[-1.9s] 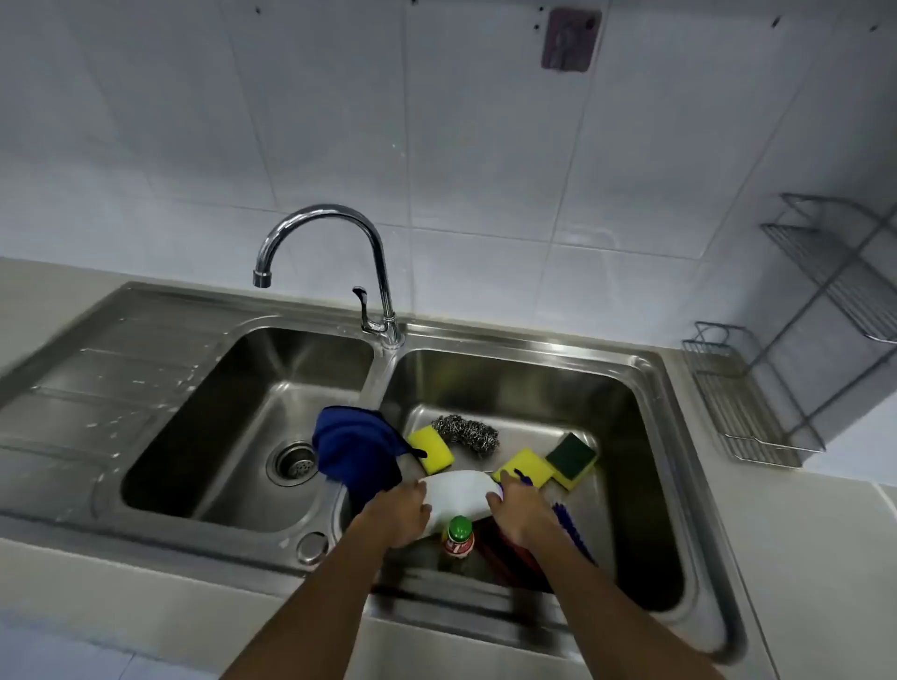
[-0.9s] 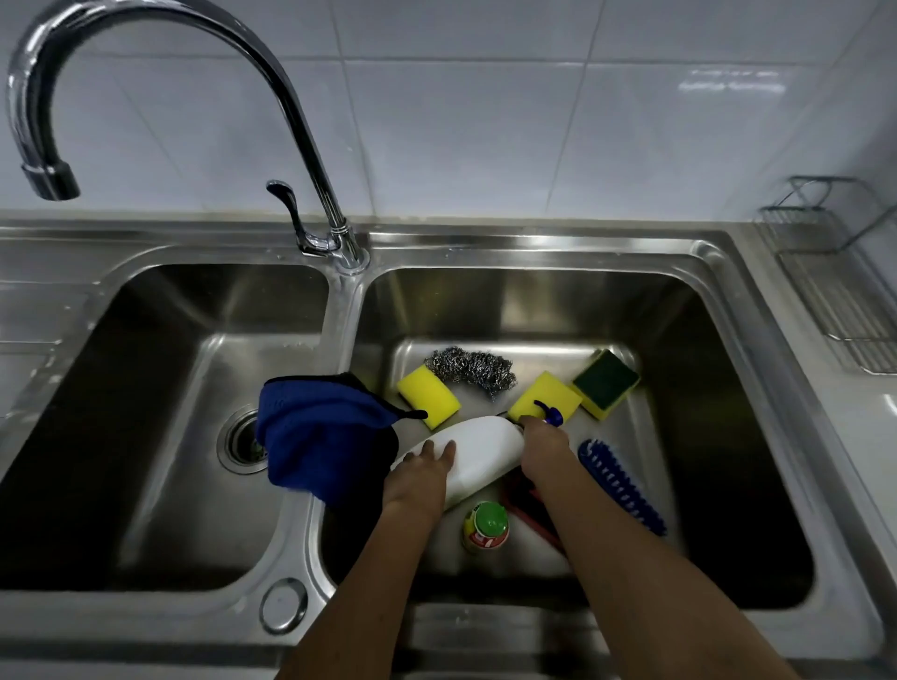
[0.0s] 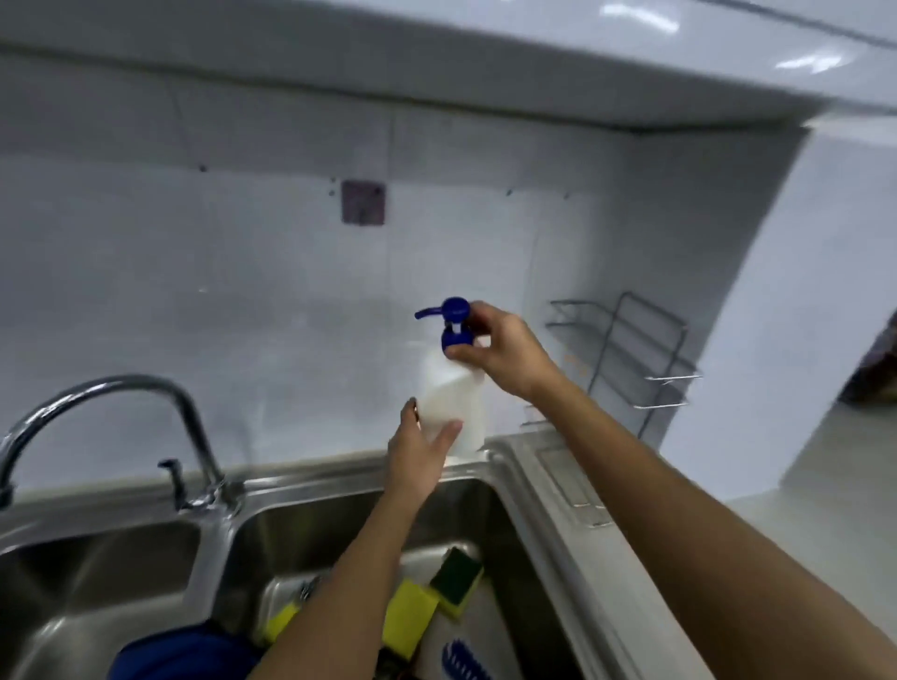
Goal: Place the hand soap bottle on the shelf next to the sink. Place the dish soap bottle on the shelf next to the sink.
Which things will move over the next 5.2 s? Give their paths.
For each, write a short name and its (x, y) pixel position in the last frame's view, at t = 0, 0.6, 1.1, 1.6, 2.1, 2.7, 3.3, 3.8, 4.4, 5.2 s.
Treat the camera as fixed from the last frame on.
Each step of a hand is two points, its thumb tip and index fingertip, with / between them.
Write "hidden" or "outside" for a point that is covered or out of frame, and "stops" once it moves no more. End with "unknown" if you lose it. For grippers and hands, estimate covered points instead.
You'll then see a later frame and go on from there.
white pump soap bottle: (454, 393) (624, 261) (605, 292) (594, 280) stops
green-capped dish soap bottle: outside outside outside outside outside outside outside outside (560, 370) (634, 304)
left hand: (461, 416)/(422, 396) (639, 269)/(613, 248) (615, 310)/(604, 276) (602, 315)/(590, 288) (566, 327)/(547, 308) (373, 564)/(362, 541) outside outside (559, 394)/(557, 368) (647, 314)/(634, 286)
right hand: (449, 352)/(453, 328) (673, 210)/(675, 180) (652, 228)/(647, 213) (616, 333)/(627, 299) (617, 340)/(619, 312) (507, 468)/(505, 424) outside outside (566, 326)/(572, 320) (648, 258)/(652, 275)

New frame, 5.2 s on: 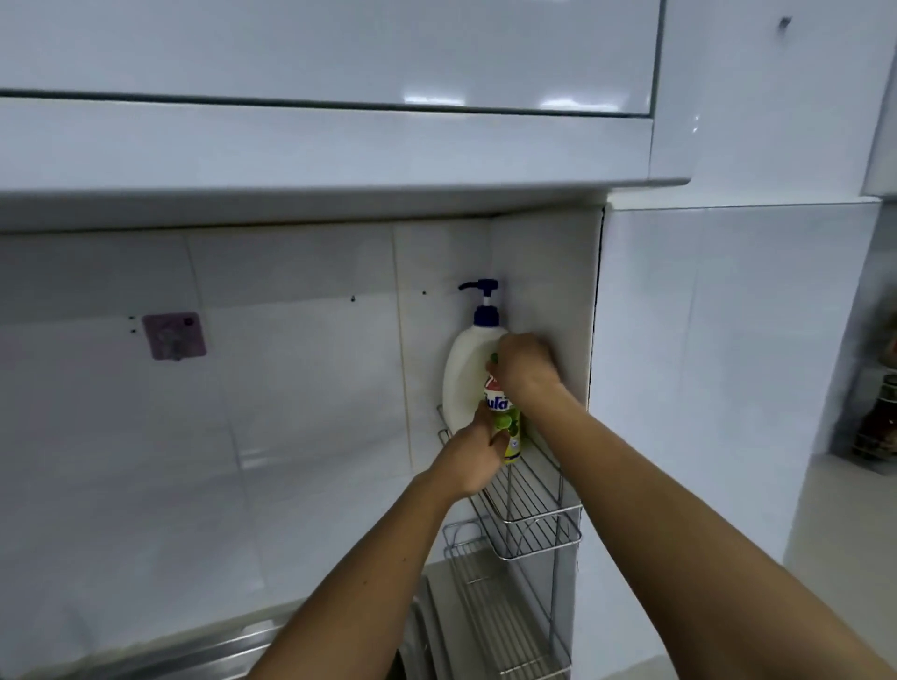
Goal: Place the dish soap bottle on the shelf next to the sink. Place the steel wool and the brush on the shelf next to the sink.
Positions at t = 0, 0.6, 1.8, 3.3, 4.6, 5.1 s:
green-capped dish soap bottle: (502, 411) (489, 457) (503, 404) stops
steel wool scourer: outside outside outside outside (410, 459) (430, 445)
blue scrub brush: outside outside outside outside (471, 448) (479, 511)
left hand: (504, 428)/(494, 392) (433, 458)/(427, 428) outside outside (400, 483)/(383, 442) (432, 452)/(402, 428)
right hand: (500, 359)/(508, 378) (481, 410)/(493, 366) outside outside (491, 457)/(495, 423) (503, 479)/(506, 484)

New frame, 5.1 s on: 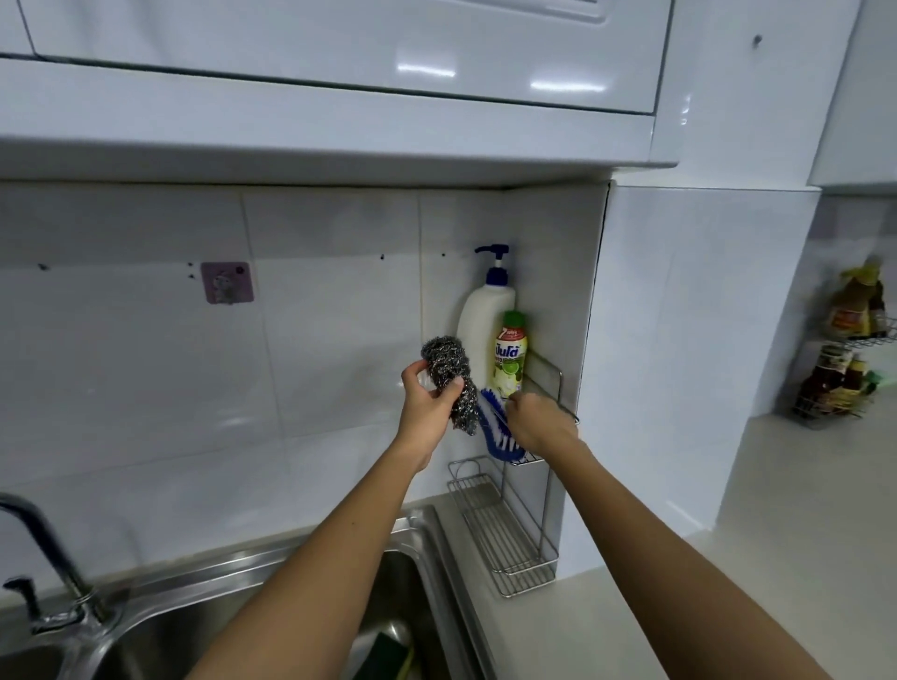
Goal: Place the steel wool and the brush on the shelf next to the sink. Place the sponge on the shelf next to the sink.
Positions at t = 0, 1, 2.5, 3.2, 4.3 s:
steel wool scourer: (451, 381) (549, 424) (539, 407) stops
left hand: (460, 381)/(432, 364) (535, 405)/(526, 400) outside outside outside
right hand: (514, 406)/(514, 413) (565, 461)/(574, 414) outside/(360, 665) outside outside

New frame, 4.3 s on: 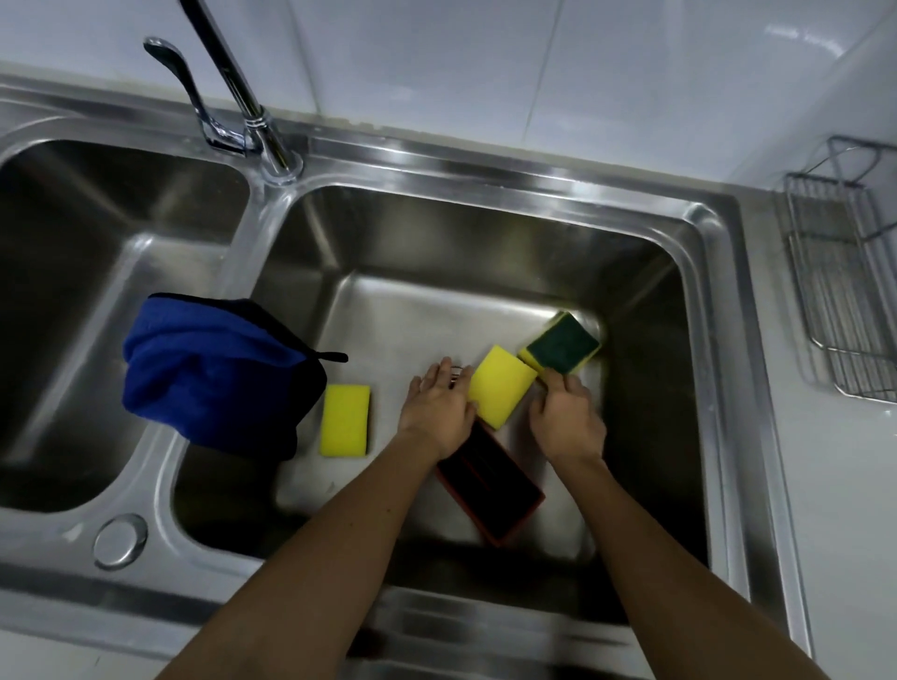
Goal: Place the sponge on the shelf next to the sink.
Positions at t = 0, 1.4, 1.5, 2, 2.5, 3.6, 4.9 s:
yellow sponge: (499, 386) (626, 258) (630, 268) (618, 299) (610, 310) outside (873, 197)
green and yellow sponge: (562, 346) outside outside (866, 191) (821, 198) (805, 217) (805, 217)
left hand: (473, 399)/(465, 360) (644, 310)/(623, 241) (650, 321)/(628, 253) (633, 347)/(612, 284) (625, 355)/(605, 290) outside (469, 379)/(461, 336)
right hand: (539, 393)/(550, 367) outside outside outside (886, 234)/(869, 185) outside (769, 383)/(815, 321)

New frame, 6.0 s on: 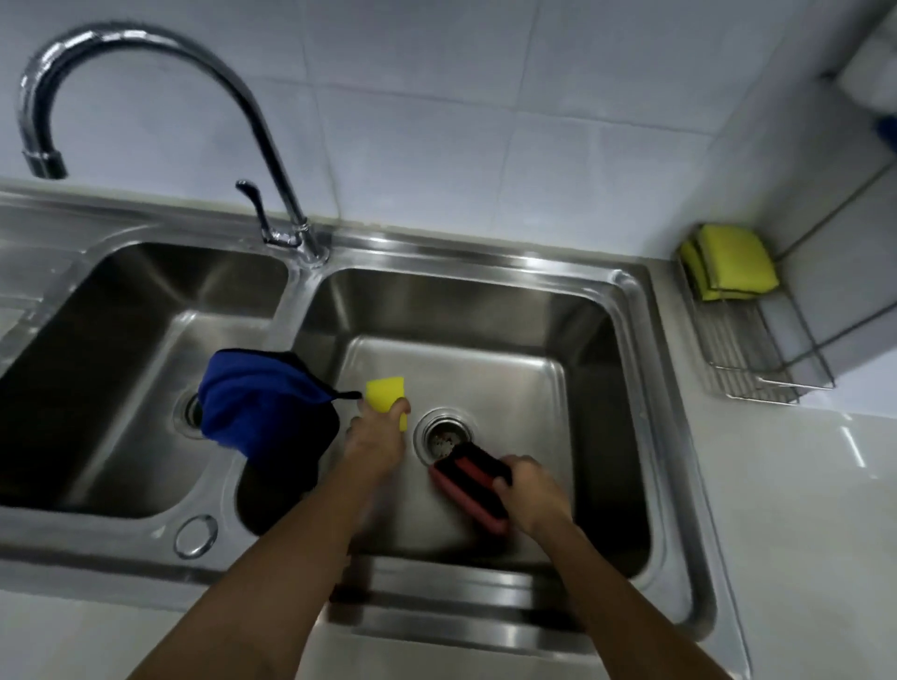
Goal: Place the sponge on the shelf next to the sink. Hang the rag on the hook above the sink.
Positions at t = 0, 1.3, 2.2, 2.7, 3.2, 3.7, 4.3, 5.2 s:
small yellow sponge: (387, 397) (771, 237) (759, 244) stops
red and black scrub pad: (472, 485) (709, 333) (710, 338) (738, 337) (738, 337) (738, 337) (738, 337) hidden
blue rag: (266, 412) (266, 412) (266, 412) (266, 412) (280, 403) (287, 401) (331, 301) (470, 80)
left hand: (395, 435)/(402, 408) (774, 254)/(756, 232) (647, 309)/(673, 258) (309, 341)/(310, 290) (238, 400)/(222, 353) (242, 402)/(236, 356) (335, 270)/(333, 239) outside
right hand: (497, 479)/(497, 465) (782, 340)/(784, 311) (775, 365)/(782, 325) (642, 351)/(674, 317) (341, 411)/(351, 409) (326, 356)/(316, 359) (340, 92)/(325, 96) outside

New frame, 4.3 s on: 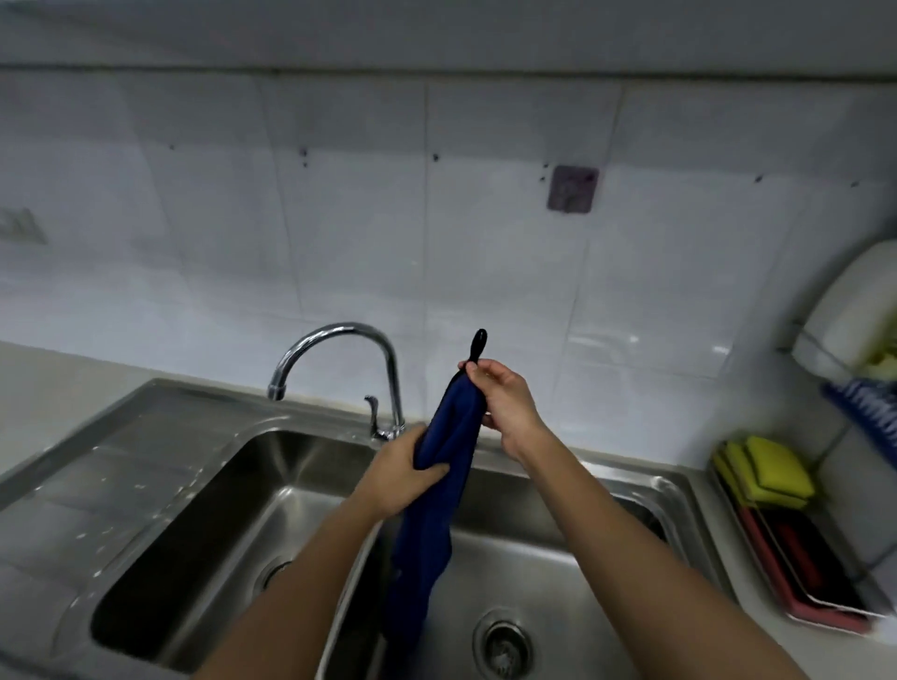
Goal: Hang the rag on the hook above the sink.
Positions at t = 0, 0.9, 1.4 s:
blue rag: (435, 491) (539, 352) (518, 375)
left hand: (443, 468)/(442, 445) (523, 296)/(523, 305) (489, 342)/(485, 347)
right hand: (466, 366)/(457, 368) (574, 200)/(573, 218) (568, 262)/(552, 284)

